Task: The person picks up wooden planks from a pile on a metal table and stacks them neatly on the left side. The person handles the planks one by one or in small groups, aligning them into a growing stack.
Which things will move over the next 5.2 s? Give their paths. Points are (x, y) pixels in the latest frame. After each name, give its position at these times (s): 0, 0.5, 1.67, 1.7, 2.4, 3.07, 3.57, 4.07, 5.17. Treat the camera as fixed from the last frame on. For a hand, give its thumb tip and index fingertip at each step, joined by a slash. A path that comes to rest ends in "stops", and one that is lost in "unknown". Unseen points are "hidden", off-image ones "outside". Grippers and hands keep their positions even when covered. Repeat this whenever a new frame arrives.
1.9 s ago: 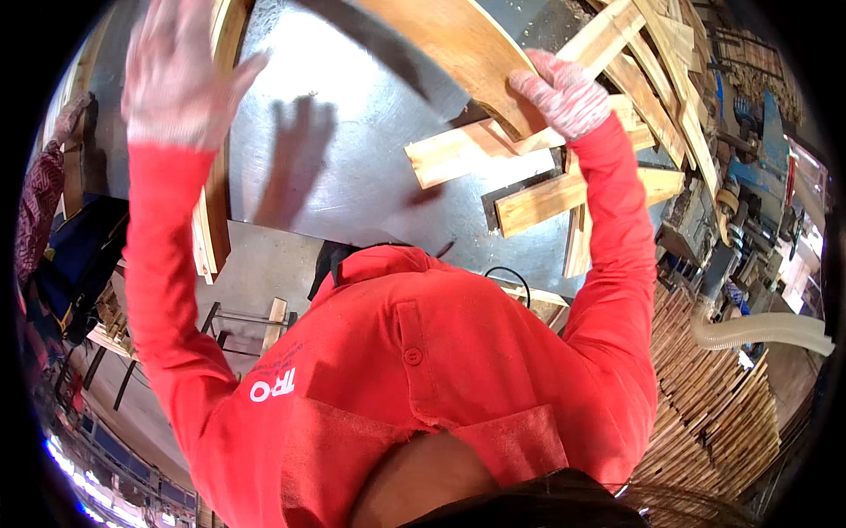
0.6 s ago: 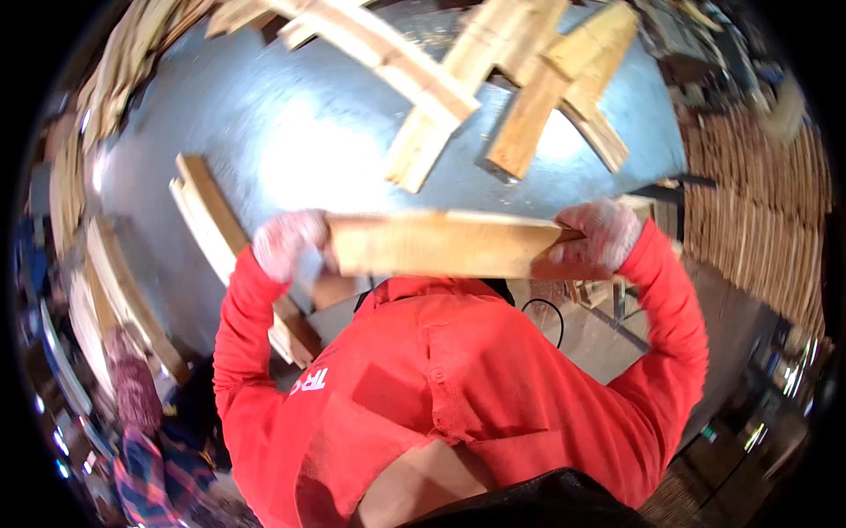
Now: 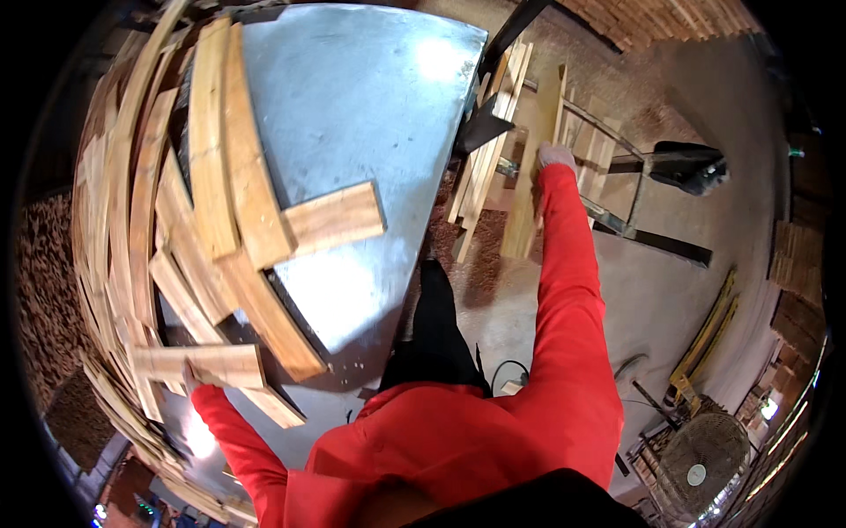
curved wooden plank: (198, 366) (252, 423) (269, 462) (268, 468) (290, 462) (309, 456) stops
curved plank with one knot: hidden hidden (224, 365) (224, 371) (201, 459) (271, 497) hidden hidden hidden
small bunch of curved planks: hidden hidden hidden hidden hidden (156, 349) (255, 459) (283, 326) (286, 408)
left hand: (181, 360)/(187, 352) (243, 432)/(244, 425) (281, 464)/(282, 471) (287, 473)/(284, 482) (242, 474)/(216, 471) (308, 502)/(309, 507) (252, 483)/(245, 466) (227, 388)/(221, 374) (251, 448)/(248, 445)
right hand: (545, 140)/(551, 150) (480, 75)/(481, 54) (244, 369)/(240, 350) (242, 376)/(240, 358) (161, 428)/(162, 444) (218, 368)/(190, 342) (162, 362)/(142, 355) (193, 383)/(185, 368) (215, 418)/(192, 392)

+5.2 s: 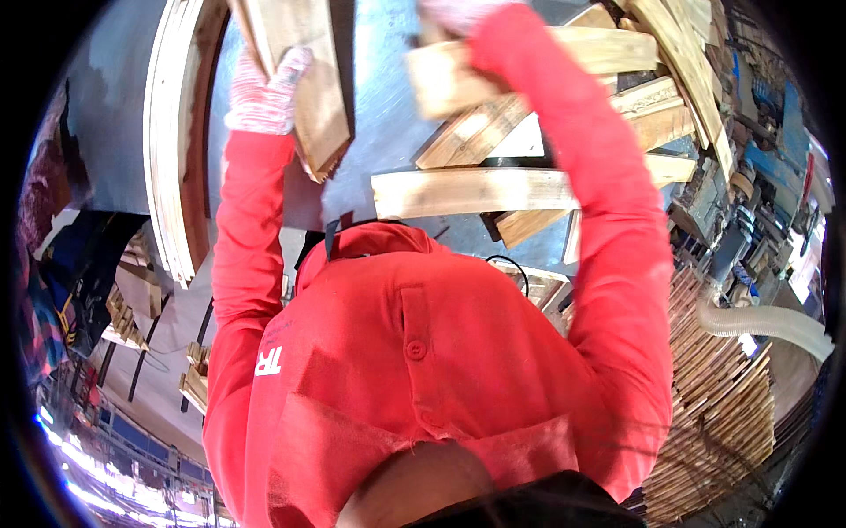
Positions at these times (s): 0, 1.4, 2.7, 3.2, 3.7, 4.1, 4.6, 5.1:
curved plank with two knots: (549, 55) (203, 6) outside (101, 182) (124, 141) (116, 146) stops
small bunch of curved planks: (301, 73) outside (212, 1) (117, 172) (140, 127) (146, 135) stops
curved wooden plank: hidden hidden outside (535, 29) (499, 21) (289, 80) (229, 65) hidden
curved wooden plank: hidden hidden outside outside outside outside outside (223, 77)
stack of curved planks: (176, 139) (176, 139) (176, 139) (176, 139) (176, 139) (173, 107) (191, 94) (200, 83)
left hand: (313, 55)/(284, 32) (257, 125)/(217, 84) (143, 215)/(85, 157) (143, 275)/(100, 258) (147, 193)/(111, 172) (197, 184)/(147, 157) (216, 190)/(164, 160) (217, 197)/(171, 165)
right hand: outside (492, 135)/(467, 114) outside (564, 60)/outside (498, 16)/(501, 3) (288, 6)/(301, 14) outside (237, 160)/(226, 147)

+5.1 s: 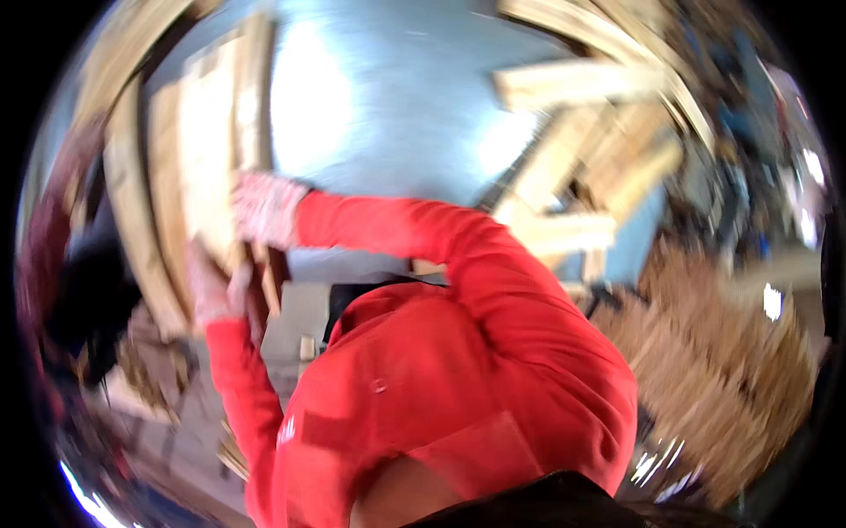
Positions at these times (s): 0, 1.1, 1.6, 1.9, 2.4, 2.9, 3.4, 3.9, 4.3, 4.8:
curved plank with two knots: (130, 205) (130, 205) (130, 205) (130, 205) (130, 205) (130, 205) (130, 205) (136, 221) (145, 179) (130, 184)
small bunch of curved planks: (167, 185) (167, 185) (167, 185) (167, 185) (167, 185) (173, 189) (193, 226) (162, 203) (172, 150) (157, 164)
curved wooden plank: (255, 139) (266, 166) (266, 166) (266, 166) hidden hidden hidden hidden hidden hidden
curved wooden plank: (582, 83) (472, 157) (407, 164) (349, 159) (332, 157) (292, 171) hidden hidden hidden hidden
curved wooden plank: (549, 165) (508, 173) (429, 162) (362, 150) (329, 160) (278, 179) hidden hidden hidden hidden
pale curved wooden plank: (523, 229) (523, 229) (509, 231) (501, 126) (346, 116) (316, 133) hidden hidden hidden hidden
stack of curved planks: (218, 152) (302, 194) (302, 194) (302, 194) (199, 232) (230, 213) (230, 221) (241, 204) (228, 209) (233, 202)
left hand: (247, 264)/(197, 235) (405, 200)/(404, 184) (381, 218)/(365, 176) (349, 227)/(324, 196) (251, 247)/(194, 244) (205, 221)/(164, 216) (176, 209)/(175, 203) (153, 222)/(118, 236) (202, 216)/(153, 210) (165, 232)/(120, 214)
right hand: (267, 223)/(254, 213) (491, 153)/(531, 151) (513, 241)/(502, 205) (499, 104)/(499, 96) (295, 134)/(344, 86) (277, 190)/(305, 140) (276, 202)/(306, 151) (303, 194)/(325, 151) (276, 211)/(297, 159) (282, 222)/(301, 163)

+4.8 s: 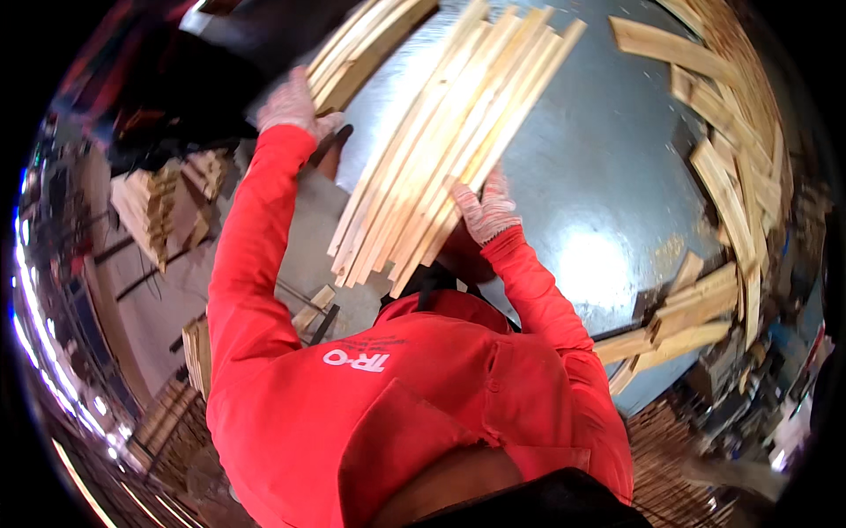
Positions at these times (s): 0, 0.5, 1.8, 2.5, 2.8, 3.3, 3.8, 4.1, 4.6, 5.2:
curved plank with two knots: (337, 46) (416, 80) hidden hidden hidden hidden hidden hidden hidden hidden
small bunch of curved planks: (364, 53) (301, 101) (301, 101) (301, 101) (301, 101) (301, 101) (301, 101) (302, 111) (324, 119) (324, 119)
stack of curved planks: (443, 145) (475, 137) (475, 137) (475, 137) (475, 137) (437, 184) (424, 171) (442, 161) stops
few curved wooden planks: hidden (700, 283) (550, 276) (553, 193) (539, 185) (565, 196) (482, 147) (461, 149) hidden hidden
brownish curved wooden plank: hidden (726, 322) (695, 305) (612, 250) (594, 227) (627, 264) (586, 202) (505, 163) (488, 183) hidden
curved wooden plank: hidden hidden hidden (664, 181) (664, 181) (664, 181) (664, 181) (664, 181) (660, 171) (567, 186)
left hand: (327, 113)/(297, 63) (535, 278)/(553, 249) (542, 326)/(537, 310) (556, 282)/(544, 240) (545, 261)/(543, 234) (475, 244)/(454, 199) (428, 298)/(420, 256) (269, 243)/(254, 217) (387, 209)/(367, 181) (580, 243)/(573, 232)
right hand: (454, 191)/(491, 157) (674, 282)/(698, 313) (639, 295)/(680, 282) (564, 279)/(588, 238) (538, 266)/(570, 221) (581, 293)/(564, 256) (533, 252)/(536, 237) (449, 244)/(475, 209) (643, 206)/(678, 173) (673, 211)/(703, 183)

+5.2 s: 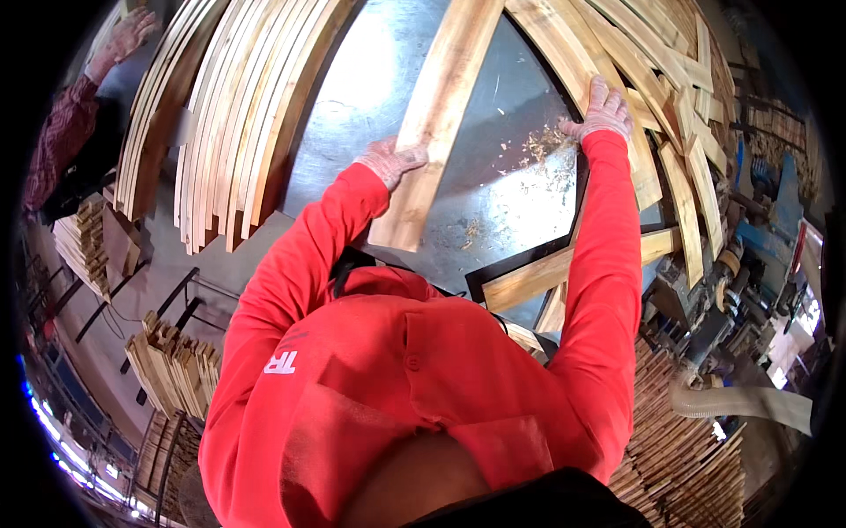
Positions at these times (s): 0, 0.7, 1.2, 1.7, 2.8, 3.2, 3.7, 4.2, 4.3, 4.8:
stack of curved planks: (251, 112) (251, 112) (261, 99) (245, 110) (283, 119) (262, 120) (273, 111) (304, 59) stops
curved wooden plank: (436, 112) (409, 105) (316, 88) hidden hidden hidden hidden hidden hidden hidden
curved wooden plank: (582, 73) (441, 87) (320, 102) hidden hidden hidden hidden hidden hidden hidden
curved wooden plank: hidden (606, 88) (591, 77) (244, 59) hidden hidden hidden hidden hidden hidden
curved wooden plank: hidden hidden hidden hidden (303, 107) (279, 113) (287, 96) (155, 162) (123, 100) (174, 35)
left hand: (430, 155)/(427, 148) (405, 145)/(384, 127) (308, 148)/(275, 118) (192, 166)/(182, 149) (246, 226)/(278, 211) (223, 245)/(250, 228) (226, 215)/(255, 203) (109, 297)/(114, 255) (91, 242)/(86, 213) (157, 97)/(155, 103)
right hand: (567, 114)/(600, 77) (587, 110)/(624, 90) (611, 118)/(627, 106) (446, 38)/outside outside outside outside outside outside (156, 77)/(171, 80)

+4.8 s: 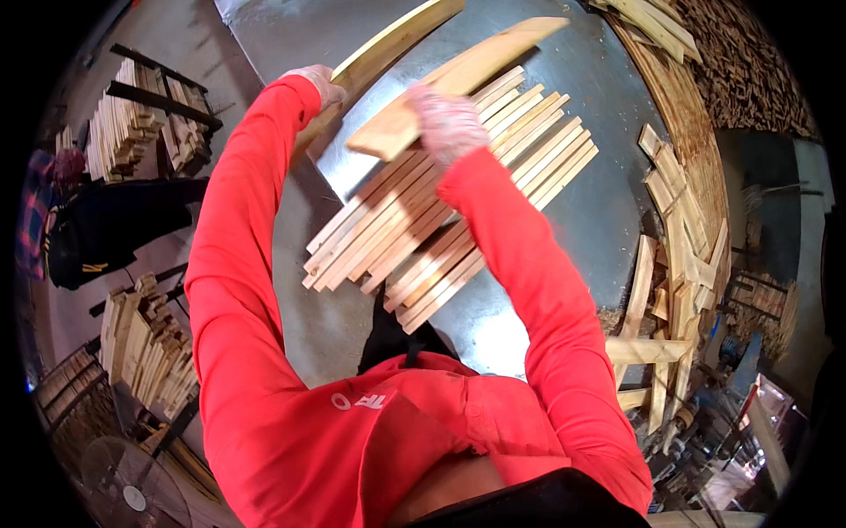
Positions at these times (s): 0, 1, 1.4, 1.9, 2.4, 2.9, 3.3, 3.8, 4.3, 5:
curved wooden plank: (456, 79) (434, 90) stops
curved wooden plank: hidden (624, 340) (575, 292) (578, 269) (575, 270) (531, 278) (521, 256) (552, 254) (546, 223) (536, 233)
pale curved wooden plank: hidden (655, 236) (655, 236) (649, 254) (578, 299) (564, 292) (505, 265) (537, 253) (526, 218) (542, 239)
curved wooden plank: hidden hidden hidden hidden hidden hidden (581, 290) (545, 261) (538, 224) (551, 240)
pair of pale curved planks: hidden hidden hidden hidden (652, 300) (652, 300) (652, 300) (652, 300) (649, 297) (647, 321)
left hand: (342, 94)/(328, 93) (561, 254)/(565, 233) (533, 303)/(531, 293) (535, 289)/(531, 278) (557, 284)/(547, 273) (538, 249)/(515, 245) (514, 258)/(503, 242) (531, 273)/(522, 236) (484, 261)/(497, 221) (550, 295)/(553, 266)
right hand: (409, 97)/(408, 110) (590, 332)/(607, 337) (667, 329)/(699, 310) (661, 274)/(665, 272) (661, 250)/(679, 248) (539, 313)/(574, 292) (536, 312)/(575, 305) (584, 314)/(600, 294) (633, 323)/(663, 290) (690, 283)/(658, 254)

